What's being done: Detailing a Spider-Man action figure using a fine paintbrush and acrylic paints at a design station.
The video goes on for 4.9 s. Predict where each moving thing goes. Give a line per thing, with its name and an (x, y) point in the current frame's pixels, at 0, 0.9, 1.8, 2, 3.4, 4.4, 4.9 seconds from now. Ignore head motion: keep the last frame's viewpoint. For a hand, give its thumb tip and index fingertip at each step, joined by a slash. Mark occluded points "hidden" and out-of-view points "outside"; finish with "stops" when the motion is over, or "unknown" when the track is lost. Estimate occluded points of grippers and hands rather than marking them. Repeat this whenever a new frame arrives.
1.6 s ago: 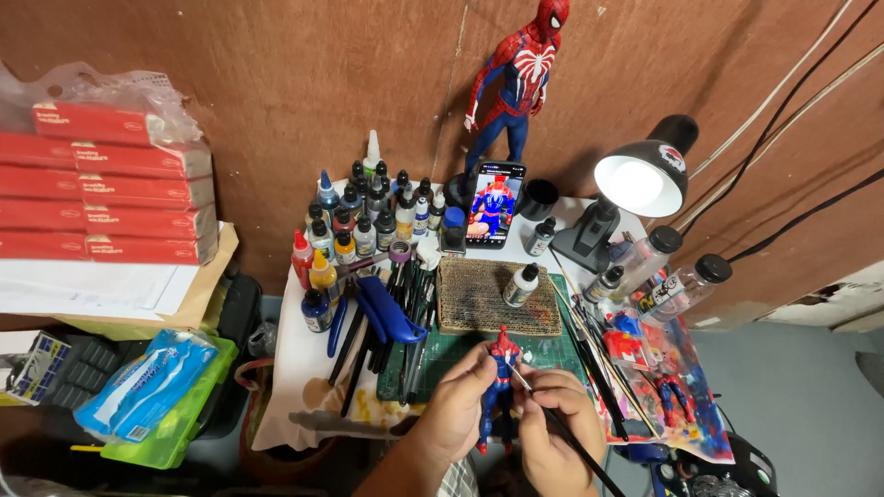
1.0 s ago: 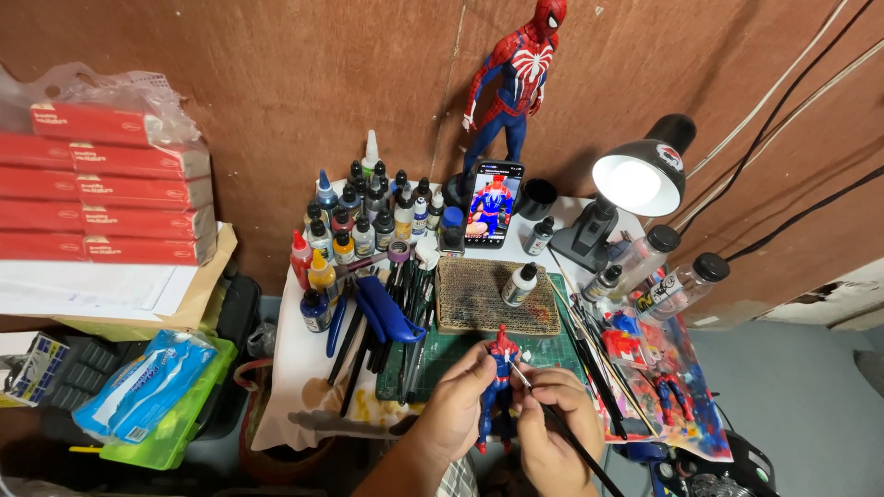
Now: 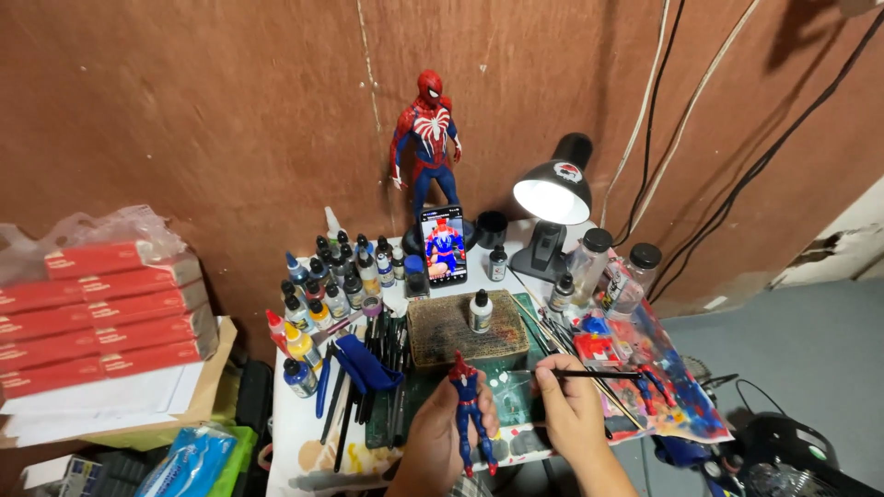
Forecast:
small Spider-Man action figure: (467, 405) (481, 419) (467, 407) (467, 406) (404, 407) (380, 446) (458, 449)
fine black paintbrush: (583, 374) (586, 368) (601, 376) stops
left hand: (452, 377)/(487, 380) (473, 394)/(498, 393) (451, 383)/(485, 384) (452, 384)/(483, 384) (388, 385)/(413, 386) (358, 427)/(380, 395) (445, 425)/(474, 432)
right hand: (544, 370)/(538, 369) (549, 367)/(543, 373) (562, 371)/(557, 367) (561, 372)/(557, 368) (570, 375)/(569, 370) (568, 372)/(563, 367) (568, 368)/(563, 367)

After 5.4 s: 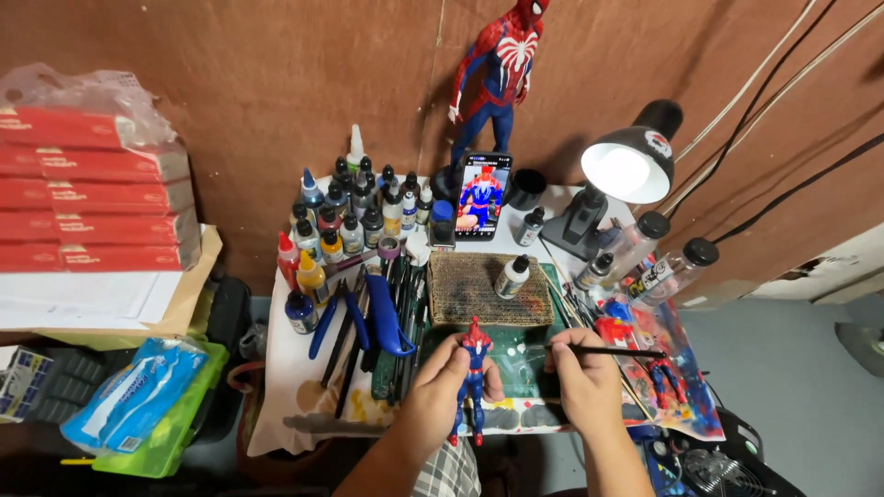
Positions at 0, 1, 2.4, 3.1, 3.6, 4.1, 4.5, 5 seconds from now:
fine black paintbrush: (605, 351) (594, 358) (614, 364) (588, 368) (588, 368) (592, 356) stops
right hand: (561, 345)/(553, 347) (550, 356)/(542, 352) (571, 354)/(562, 349) (550, 361)/(543, 358) (550, 362)/(544, 363) (550, 347)/(546, 358) stops

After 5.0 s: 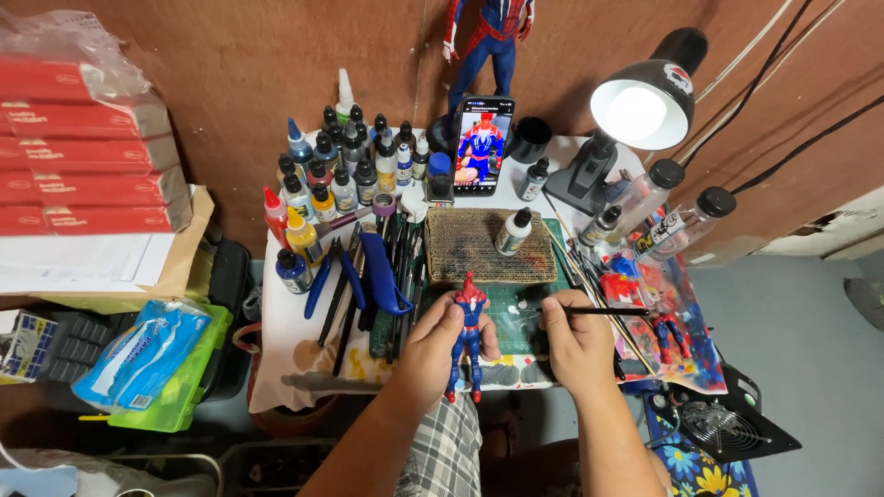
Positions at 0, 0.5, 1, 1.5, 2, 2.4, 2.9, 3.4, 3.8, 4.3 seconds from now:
small Spider-Man action figure: (470, 329) (468, 328) (467, 328) (469, 327) (475, 264) (474, 249) stops
fine black paintbrush: (591, 311) (598, 332) (595, 329) (609, 328) (612, 326) (619, 325) (621, 324) (620, 324) (622, 325) (626, 329)
crumpled white tissue: (413, 203) (413, 203) (413, 203) (413, 203) (413, 203) (413, 203) (413, 203) (413, 203) (429, 225) (453, 260)
left hand: (459, 302)/(491, 323) (457, 300)/(490, 322) (458, 301)/(489, 325) (458, 301)/(491, 319) (468, 234)/(482, 245) (469, 218)/(471, 220) (472, 214)/(473, 216) (455, 211)/(457, 193) (403, 207)/(406, 194) (452, 261)/(461, 267)
right hand: (550, 301)/(545, 313) (556, 324)/(547, 317) (554, 324)/(544, 320) (568, 318)/(558, 315) (572, 318)/(563, 315) (578, 315)/(569, 311) (578, 314)/(569, 310) (579, 314)/(569, 310) (580, 315)/(572, 310) (600, 322)/(603, 312)

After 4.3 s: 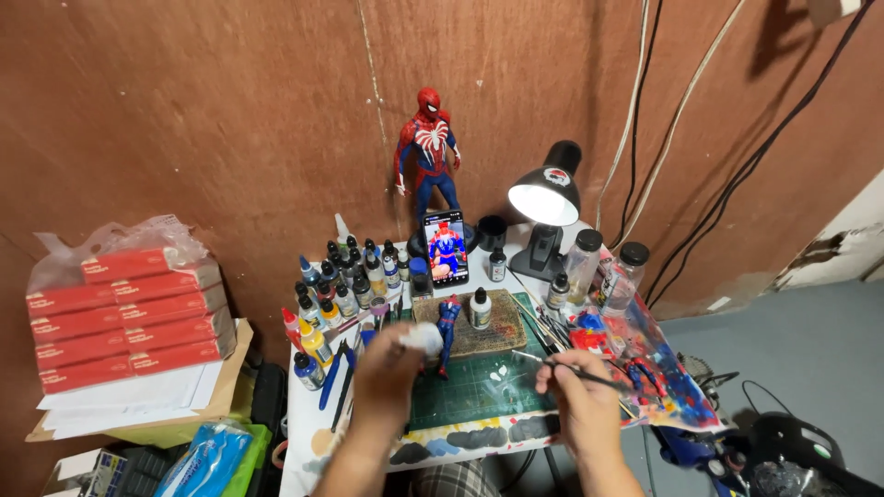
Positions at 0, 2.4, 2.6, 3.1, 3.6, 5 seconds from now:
fine black paintbrush: (577, 373) outside outside outside outside (624, 496)
crumpled white tissue: (421, 338) (475, 465) (499, 466) (515, 483) (506, 488) (513, 488)
left hand: (418, 339)/(430, 344) (477, 457)/(485, 461) (506, 466)/(513, 462) (534, 491)/(531, 473) (520, 482)/outside (533, 489)/(527, 487)
right hand: (556, 371)/(555, 361) outside outside/(623, 482) outside/(595, 485) outside/(575, 480) (592, 485)/(587, 487)

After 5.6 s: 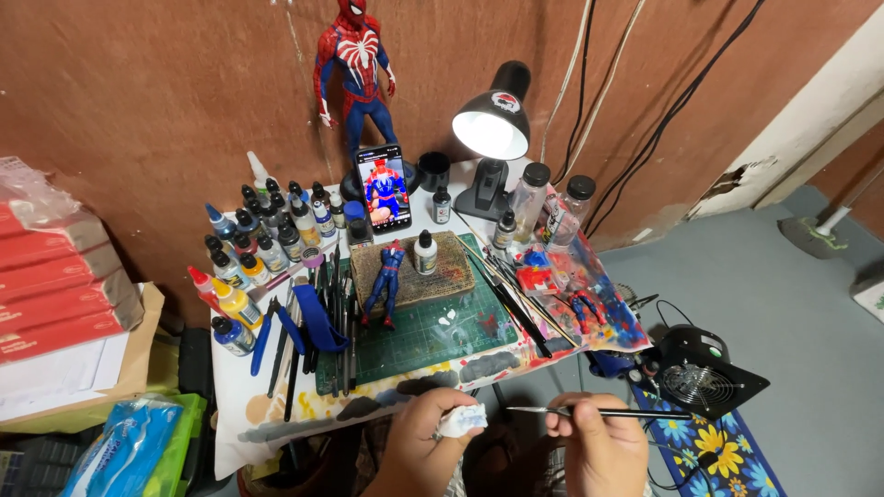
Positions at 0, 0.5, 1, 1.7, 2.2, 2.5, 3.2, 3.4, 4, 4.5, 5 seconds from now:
small Spider-Man action figure: (387, 275) (387, 275) (387, 275) (387, 275) (388, 277) (387, 276) (354, 321) (377, 388) (487, 434) (500, 432) (492, 430)
fine black paintbrush: (605, 413) (588, 423) (622, 394) (528, 299) (497, 304) (496, 304) (554, 330) (588, 381) (582, 462) (548, 461) (542, 460)
crumpled white tissue: (463, 420) (475, 427) (349, 336) (325, 273) stops
left hand: (474, 431)/(475, 407) (492, 436)/(489, 413) (348, 344)/(356, 341) (362, 288)/(362, 305) (374, 288)/(369, 296) (374, 286)/(368, 296) (342, 343)/(354, 313) (372, 397)/(394, 362) (499, 443)/(512, 403) (531, 436)/(533, 411) (525, 430)/(519, 406)
right hand: (581, 403)/(571, 414) (560, 417)/(552, 413) (591, 384)/(583, 377) (498, 300)/(492, 306) (470, 309)/(470, 312) (469, 309)/(468, 312) (538, 332)/(523, 319) (579, 382)/(564, 371) (584, 475)/(594, 474) (541, 476)/(559, 464) (545, 472)/(557, 462)

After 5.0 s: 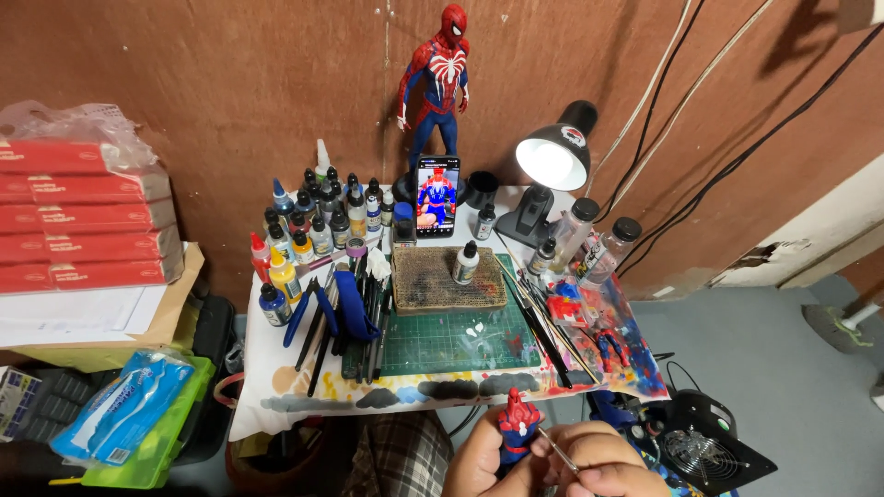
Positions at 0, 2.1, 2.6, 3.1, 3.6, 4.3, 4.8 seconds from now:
fine black paintbrush: (576, 472) hidden (553, 477) (548, 486) stops
left hand: (550, 448)/(546, 423) (529, 451)/(541, 422) (519, 449)/(531, 422) (519, 454)/(525, 422) (515, 459)/(524, 422) (519, 459)/(525, 425) (519, 463)/(527, 434)

